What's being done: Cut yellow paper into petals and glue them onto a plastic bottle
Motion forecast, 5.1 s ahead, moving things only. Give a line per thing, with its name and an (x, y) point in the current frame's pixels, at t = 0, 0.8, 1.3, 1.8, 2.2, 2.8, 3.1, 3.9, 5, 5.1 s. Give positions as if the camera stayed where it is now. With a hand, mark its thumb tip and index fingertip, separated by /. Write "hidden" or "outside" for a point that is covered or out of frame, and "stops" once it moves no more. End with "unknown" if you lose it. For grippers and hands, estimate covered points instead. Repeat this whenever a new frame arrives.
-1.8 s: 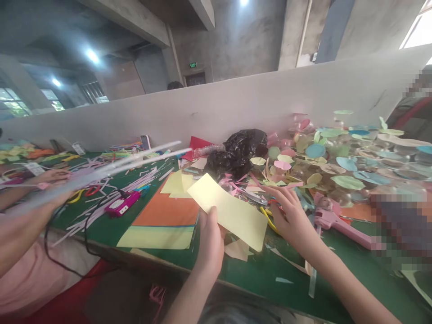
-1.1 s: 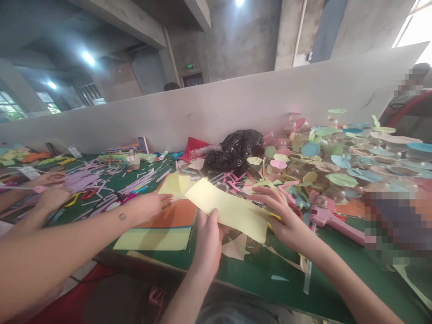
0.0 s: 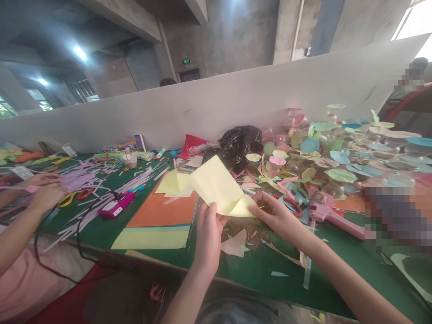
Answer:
yellow paper sheet with folded corner: (221, 189) (230, 180) (235, 182) (243, 196) (243, 184) (245, 180) (248, 177) (243, 188) (223, 169) (224, 171)
left hand: (216, 201)/(216, 190) (241, 206)/(235, 196) (241, 203)/(235, 193) (244, 202)/(244, 198) (240, 203)/(240, 199) (241, 204)/(243, 207) (233, 201)/(238, 215) (228, 195)/(230, 212) (212, 193)/(214, 202) (213, 193)/(214, 200)
right hand: (248, 206)/(254, 211) (249, 204)/(249, 205) (248, 206)/(245, 208) (252, 200)/(243, 202) (251, 201)/(241, 207) (252, 203)/(247, 213) (250, 202)/(249, 215) (248, 207)/(251, 222) (262, 193)/(261, 198) (265, 198)/(266, 200)

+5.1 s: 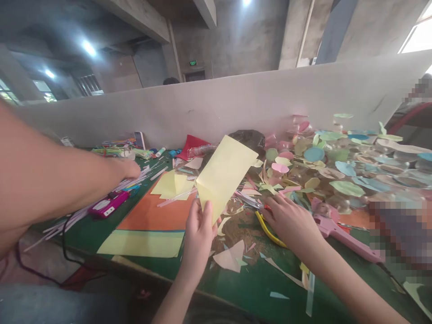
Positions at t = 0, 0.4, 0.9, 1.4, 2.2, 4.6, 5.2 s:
yellow paper sheet with folded corner: (224, 176) (226, 179) (216, 178) (211, 180) (202, 170) (227, 183) (232, 194)
red and yellow handled scissors: (265, 216) (265, 216) (265, 216) (263, 209) (255, 219) (250, 222) (251, 220)
left hand: (211, 200)/(212, 207) (209, 202)/(209, 213) (202, 201)/(203, 210) (198, 202)/(201, 213) (194, 198)/(196, 212) (219, 207)/(221, 213) (225, 211)/(226, 218)
right hand: (266, 208)/(266, 209) (267, 216)/(274, 215) (266, 218)/(274, 214) (268, 215)/(270, 210) (244, 231)/(255, 230) (242, 236)/(245, 226) (237, 232)/(247, 228)

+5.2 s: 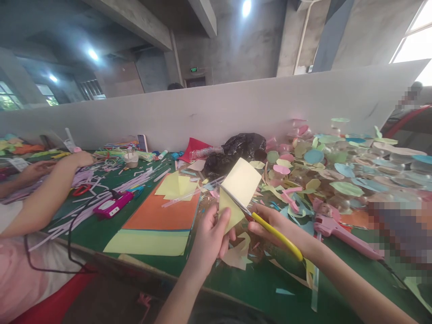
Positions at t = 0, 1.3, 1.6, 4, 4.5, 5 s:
yellow paper sheet with folded corner: (237, 193) (224, 213) (228, 221) (274, 205) stops
yellow paper offcut: hidden hidden hidden (180, 191) (175, 191) (170, 192)
translucent hot glue sticks: (182, 198) (182, 198) (182, 198) (182, 198) (182, 198) (206, 161)
left hand: (231, 208)/(232, 216) (224, 211)/(226, 214) (227, 215)/(227, 220) (183, 189)/(180, 180) unknown
right hand: (244, 229)/(252, 226) (262, 212)/(261, 212) (249, 207)/(245, 211) (246, 220)/(252, 243) (254, 208)/(248, 211) unknown

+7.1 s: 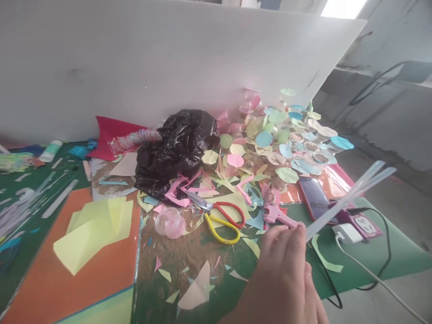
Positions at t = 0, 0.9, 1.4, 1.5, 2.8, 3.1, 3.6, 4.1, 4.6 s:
yellow paper offcut: (82, 241) (82, 241) (82, 241) (82, 241) (93, 235) (103, 227) (118, 216) (117, 220) (106, 223)
translucent hot glue sticks: hidden (307, 187) (300, 186) (292, 194) stops
left hand: (300, 268)/(313, 227) (252, 271)/(267, 249) (224, 266)/(237, 245) (217, 265)/(230, 244) (106, 236)/(87, 230) unknown

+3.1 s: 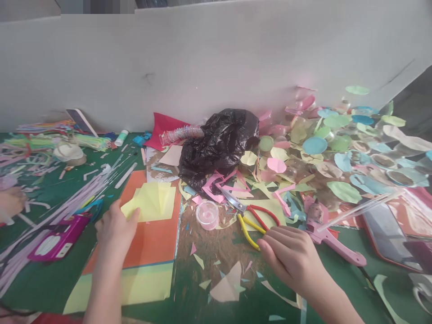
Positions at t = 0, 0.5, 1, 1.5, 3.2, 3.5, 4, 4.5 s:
stack of yellow paper pieces: (157, 201) (157, 201) (157, 201) (157, 201) (151, 205) (137, 210) (204, 244) (205, 257)
yellow paper offcut: (154, 202) (164, 196) (162, 199) (156, 200) (237, 242) stops
right hand: (261, 238)/(274, 264) (255, 233)/(266, 259) (254, 235)/(265, 261) (254, 238)/(264, 263) (260, 223)/(265, 219) (249, 238)/(247, 234) (211, 246)/(209, 247) (216, 260)/(216, 242)

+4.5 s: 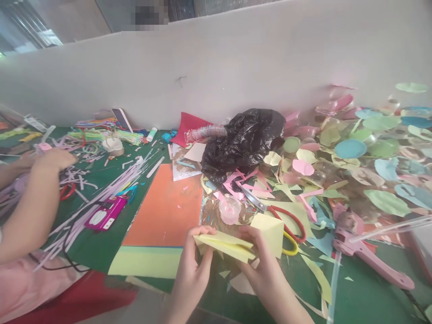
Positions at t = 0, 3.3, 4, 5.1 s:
stack of yellow paper pieces: (225, 246) (171, 185) (173, 189) (173, 189)
left hand: (210, 240)/(209, 234) (162, 191)/(158, 183) (241, 263)/(259, 252) (280, 216)/(282, 195)
right hand: (237, 250)/(237, 234) (298, 250)/(285, 247) (275, 226)/(280, 221) unknown

